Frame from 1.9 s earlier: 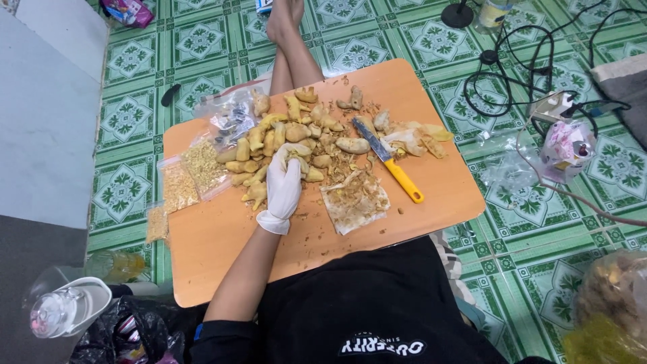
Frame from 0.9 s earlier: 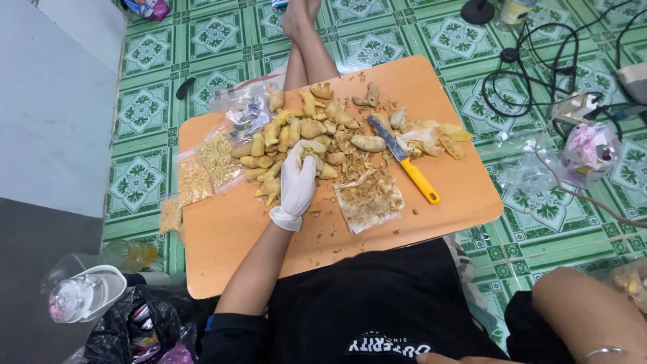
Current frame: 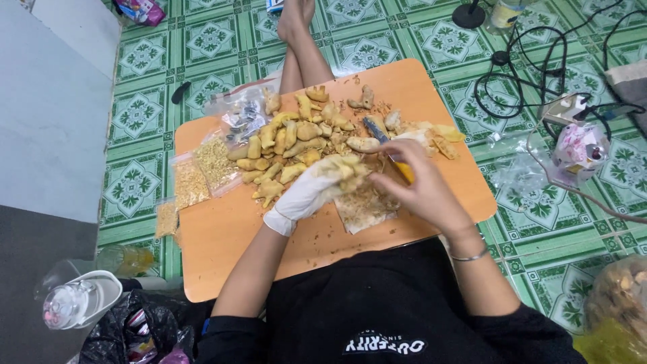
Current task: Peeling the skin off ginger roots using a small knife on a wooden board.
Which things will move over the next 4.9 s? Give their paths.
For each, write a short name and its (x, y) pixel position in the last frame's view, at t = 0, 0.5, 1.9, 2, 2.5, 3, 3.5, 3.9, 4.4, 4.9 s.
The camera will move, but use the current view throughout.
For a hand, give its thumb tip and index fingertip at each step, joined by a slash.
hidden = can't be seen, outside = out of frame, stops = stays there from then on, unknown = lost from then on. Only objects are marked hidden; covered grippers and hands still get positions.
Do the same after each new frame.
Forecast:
knife with yellow handle: (390, 153) (402, 156) (410, 162) (412, 159) (418, 154) (385, 171) (381, 176) (383, 174) (388, 172) (389, 168)
knobby ginger piece with cut end: (350, 175) (338, 155) (337, 153) (338, 154) (340, 155) (341, 158) (342, 160) stops
left hand: (345, 171)/(351, 161) (339, 165)/(339, 136) (340, 166)/(338, 135) (342, 168)/(339, 135) (346, 170)/(339, 144) (348, 172)/(340, 147) (346, 177)/(341, 146) (348, 177)/(342, 152) (348, 176)/(345, 150) (351, 178)/(347, 150)
right hand: (374, 178)/(376, 147) (416, 182)/(417, 166) (417, 182)/(420, 171) (418, 178)/(420, 167) (415, 164)/(402, 164) (388, 181)/(386, 171) (384, 185)/(380, 173) (386, 185)/(385, 174) (387, 180)/(387, 171) (387, 178)/(388, 167)

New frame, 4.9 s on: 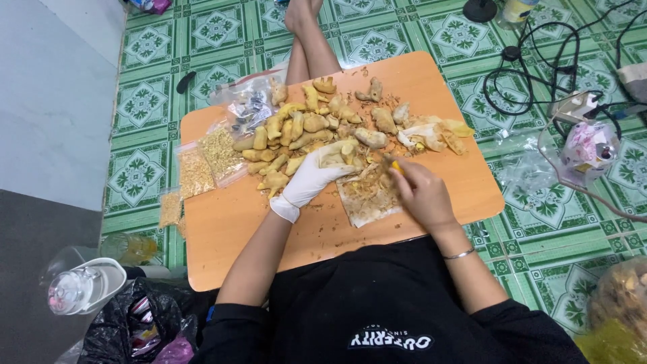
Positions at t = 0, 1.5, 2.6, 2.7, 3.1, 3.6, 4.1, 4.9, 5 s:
knife with yellow handle: (392, 163) (383, 175) (385, 177) (385, 177) (384, 175) (385, 174) (389, 170) (389, 174) (393, 169)
right hand: (390, 173)/(392, 161) (388, 185)/(385, 175) (386, 184)/(385, 174) (386, 184)/(386, 174) (388, 183)/(386, 173) (388, 181)/(384, 170) (388, 179)/(391, 166) (390, 182)/(395, 175) (393, 179)/(400, 171)

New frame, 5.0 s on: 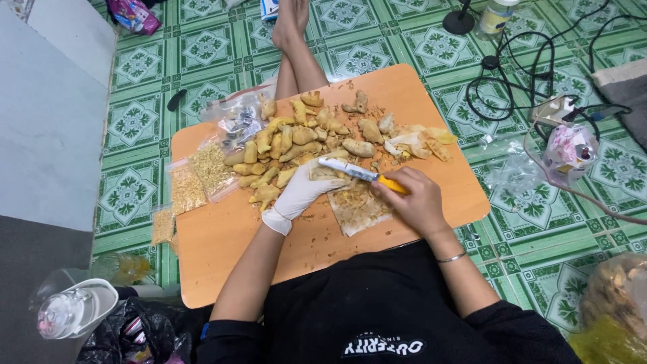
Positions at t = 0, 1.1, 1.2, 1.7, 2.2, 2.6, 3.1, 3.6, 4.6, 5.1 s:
knife with yellow handle: (378, 178) (375, 185) (375, 184) (378, 180) (387, 173) (389, 174) (454, 185) (398, 187) (344, 204) (342, 204)
knobby ginger piece with cut end: (339, 173) (338, 161) (338, 162) (339, 163) (338, 162) (323, 163) (346, 152) hidden hidden hidden
black trash bag: (134, 333) (134, 333) (134, 333) (134, 333) (134, 333) (134, 333) (134, 333) (134, 333) (134, 333) outside
left hand: (345, 186)/(339, 157) (347, 179)/(339, 149) (349, 180)/(340, 149) (340, 182)/(338, 151) (339, 176)/(334, 150) (318, 147)/(316, 125) (337, 145)/(346, 125) (94, 255)/(77, 245) (155, 318)/(152, 316) (129, 356)/(129, 351)
right hand: (379, 187)/(385, 179) (378, 192)/(382, 188) (377, 190)/(382, 187) (377, 189)/(384, 183) (386, 181)/(391, 179) (386, 181)/(394, 181) (452, 193)/(450, 193) (398, 195)/(402, 194) (346, 211)/(350, 207) (342, 211)/(348, 207)

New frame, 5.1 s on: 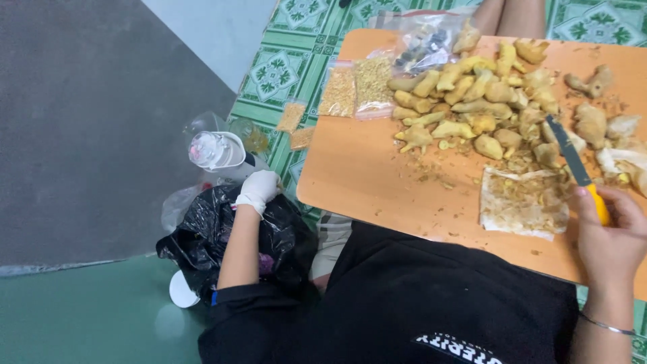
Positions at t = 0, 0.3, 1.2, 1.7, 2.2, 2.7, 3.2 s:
knife with yellow handle: (588, 185) (604, 182) (611, 183) (417, 161) (309, 202) (329, 189) (358, 184)
black trash bag: (233, 243) (239, 247) (263, 242) (263, 242) (255, 263) (269, 242) (265, 229)
empty translucent plastic bag: hidden (289, 197) (321, 209) (383, 196) (279, 213) (285, 196) (294, 184)
left hand: (275, 191)/(276, 188) (262, 188)/(267, 181) (317, 187)/(320, 181) (390, 168)/(379, 144) (214, 209)/(209, 222) (214, 214)/(223, 220) (194, 196)/(207, 206)
right hand: (583, 193)/(593, 194) (598, 192)/(603, 193) (610, 194)/(612, 195) (371, 196)/(401, 159) (309, 224)/(312, 201) (318, 211)/(329, 201) (334, 202)/(355, 205)

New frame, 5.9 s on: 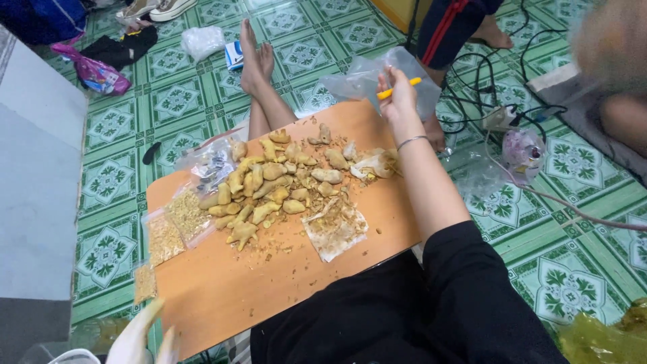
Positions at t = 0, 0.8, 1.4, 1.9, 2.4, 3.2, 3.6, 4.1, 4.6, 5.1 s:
knife with yellow handle: (398, 88) (376, 90) (392, 92) (380, 136) (388, 180) (388, 175) (384, 175) (404, 169) (359, 198) (356, 209)
small yellowish ginger piece: hidden hidden hidden hidden hidden hidden hidden (283, 182) (304, 196) (309, 194)
empty translucent plastic bag: (376, 83) (389, 80) (375, 81) (384, 81) (384, 81) hidden hidden hidden hidden hidden
left hand: (177, 325)/(164, 295) (270, 188)/(229, 149) (294, 203)/(275, 180) (289, 198)/(256, 176) (289, 194)/(245, 178) (287, 193)/(252, 172) (295, 214)/(294, 196) (301, 209)/(289, 195) (296, 195)/(301, 178) (311, 214)/(304, 182)
right hand: (393, 70)/(393, 69) (377, 70)/(373, 65) (393, 65)/(387, 71) (370, 144)/(376, 158) (388, 188)/(381, 194) (392, 189)/(378, 185) (389, 185)/(375, 184) (409, 176)/(394, 175) (364, 206)/(361, 198) (361, 214)/(364, 213)

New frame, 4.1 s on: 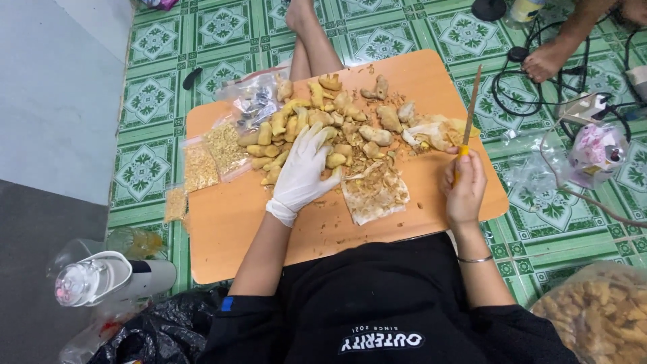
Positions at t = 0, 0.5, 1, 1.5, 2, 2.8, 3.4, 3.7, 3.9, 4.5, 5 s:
knife with yellow handle: (464, 146) (404, 168) (398, 179) (417, 166) (431, 161) (438, 157) (415, 171) (412, 171) stops
small yellowish ginger piece: (327, 135) (345, 155) (350, 154) (350, 153) (357, 149) (368, 142) (371, 152) stops
left hand: (340, 168)/(331, 151) (338, 152)/(346, 135) (349, 175)/(347, 141) (357, 169)/(352, 137) (375, 157)/(387, 142) (367, 147)/(369, 133) (371, 162)/(368, 144) stops
right hand: (468, 154)/(450, 150) (407, 178)/(406, 169) (403, 185)/(405, 185) (420, 172)/(414, 175) (433, 163)/(422, 170) (433, 166)/(431, 157) (416, 177)/(413, 171) (414, 177)/(411, 171) (413, 177)/(410, 172) (413, 179)/(410, 176) (411, 177)/(408, 170)

